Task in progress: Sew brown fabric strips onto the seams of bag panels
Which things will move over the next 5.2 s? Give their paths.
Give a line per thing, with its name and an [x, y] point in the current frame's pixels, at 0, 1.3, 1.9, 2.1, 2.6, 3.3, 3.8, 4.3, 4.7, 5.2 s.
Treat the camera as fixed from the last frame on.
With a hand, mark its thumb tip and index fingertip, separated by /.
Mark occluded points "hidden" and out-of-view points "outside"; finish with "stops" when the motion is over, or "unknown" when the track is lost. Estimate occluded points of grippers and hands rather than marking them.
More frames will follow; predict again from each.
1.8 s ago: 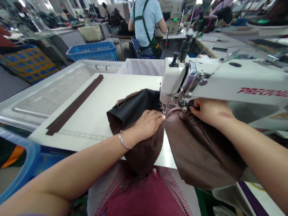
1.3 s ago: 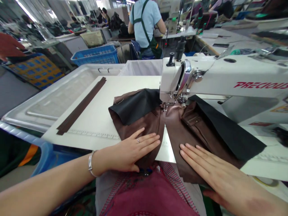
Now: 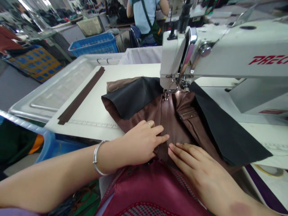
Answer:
brown and black bag panel: [171, 119] [170, 113] [170, 118] [170, 118] [169, 118] [171, 114] [169, 106] [169, 100] [161, 93] [161, 93]
left hand: [158, 150]/[170, 137] [155, 147]/[168, 128] [158, 152]/[167, 145] [160, 152]/[168, 144] [160, 144]/[166, 138] [161, 144]/[169, 135] [162, 128]/[168, 121] [164, 114]/[168, 109] [163, 112]/[167, 112] [164, 117]/[168, 116]
right hand: [184, 165]/[168, 152] [177, 137]/[171, 123] [183, 160]/[173, 150] [179, 160]/[172, 150] [175, 158]/[169, 150] [175, 154]/[167, 150] [174, 137]/[169, 136] [173, 120]/[171, 120] stops

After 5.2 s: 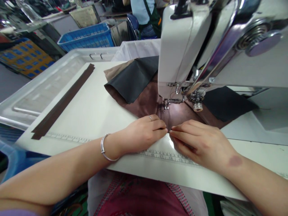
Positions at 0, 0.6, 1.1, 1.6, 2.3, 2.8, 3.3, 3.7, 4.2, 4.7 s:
brown and black bag panel: [160, 102] [155, 96] [150, 84] [149, 75] [116, 146] [107, 117] [111, 111] [107, 111] [105, 117] [105, 117]
short brown fabric strip: hidden hidden hidden hidden hidden hidden hidden outside [171, 168] [158, 161]
left hand: [163, 136]/[168, 133] [161, 127]/[166, 126] [163, 116]/[165, 113] [153, 106]/[159, 98] [146, 129]/[157, 120] [153, 121]/[163, 109] [152, 122]/[160, 108] [156, 121]/[163, 111] [195, 156]/[200, 149] [172, 141]/[179, 147]
right hand: [177, 141]/[171, 136] [176, 135]/[169, 127] [174, 127]/[169, 113] [174, 125]/[169, 113] [168, 135]/[158, 127] [175, 142]/[174, 143] outside outside outside/[163, 211] [164, 210]/[147, 206]

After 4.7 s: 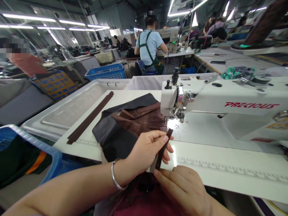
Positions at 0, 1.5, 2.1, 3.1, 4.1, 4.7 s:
brown and black bag panel: [130, 126] [136, 125] [136, 124] [136, 125] [134, 124] [137, 131]
short brown fabric strip: [162, 149] [163, 125] [166, 126] [166, 126] [166, 124] hidden
left hand: [169, 135]/[173, 141] [161, 125]/[163, 125] [163, 128]/[165, 127] [163, 127]/[165, 127] [162, 123]/[165, 125] [145, 112]/[150, 108]
right hand: [167, 186]/[157, 176] [171, 136]/[168, 134] [173, 134]/[169, 131] [173, 134]/[169, 128] stops

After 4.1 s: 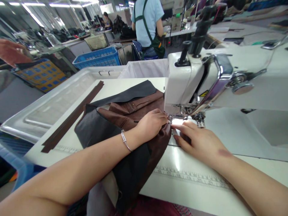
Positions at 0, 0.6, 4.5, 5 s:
brown and black bag panel: [126, 126] [130, 134] hidden hidden
left hand: [165, 122]/[169, 124] [142, 108]/[148, 101] [78, 134]/[78, 129] [70, 122]/[69, 121]

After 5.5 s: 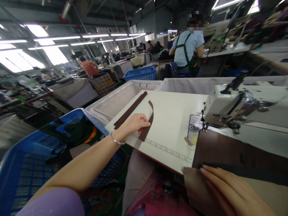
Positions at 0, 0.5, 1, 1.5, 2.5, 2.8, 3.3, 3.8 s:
brown and black bag panel: [241, 165] outside [282, 192] [260, 170] [255, 171] [255, 171] [265, 178] [264, 175]
long brown fabric strip: [149, 122] [192, 182] [200, 168] [202, 163] [204, 163] [204, 163] [202, 166] [200, 164]
left hand: [151, 125]/[147, 125] [188, 168]/[208, 169] [200, 149]/[210, 146] [199, 145]/[210, 142] [199, 144]/[209, 139] [200, 143]/[208, 140] [202, 142]/[208, 139] [200, 141]/[207, 139]
right hand: [213, 192]/[202, 174] [180, 173]/[169, 188] [211, 154]/[209, 136] [213, 159]/[210, 139] [214, 155]/[210, 136] stops

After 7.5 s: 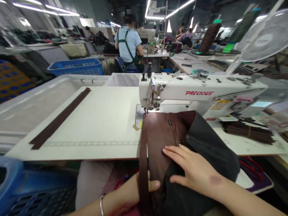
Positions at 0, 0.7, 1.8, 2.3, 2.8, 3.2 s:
brown and black bag panel: [187, 150] [183, 151] [181, 146] [180, 142] stops
long brown fabric strip: [144, 165] [144, 166] [139, 131] [149, 164] [148, 157] [149, 154]
left hand: [162, 186]/[166, 176] [165, 187]/[169, 183] [145, 139]/[147, 143] [146, 156]/[152, 148] [146, 154]/[152, 146] [146, 142]/[151, 137]
right hand: [174, 174]/[165, 152] [182, 178]/[163, 160] [176, 177]/[159, 168] [174, 173]/[163, 158] [174, 141]/[168, 129] [172, 131]/[167, 121]

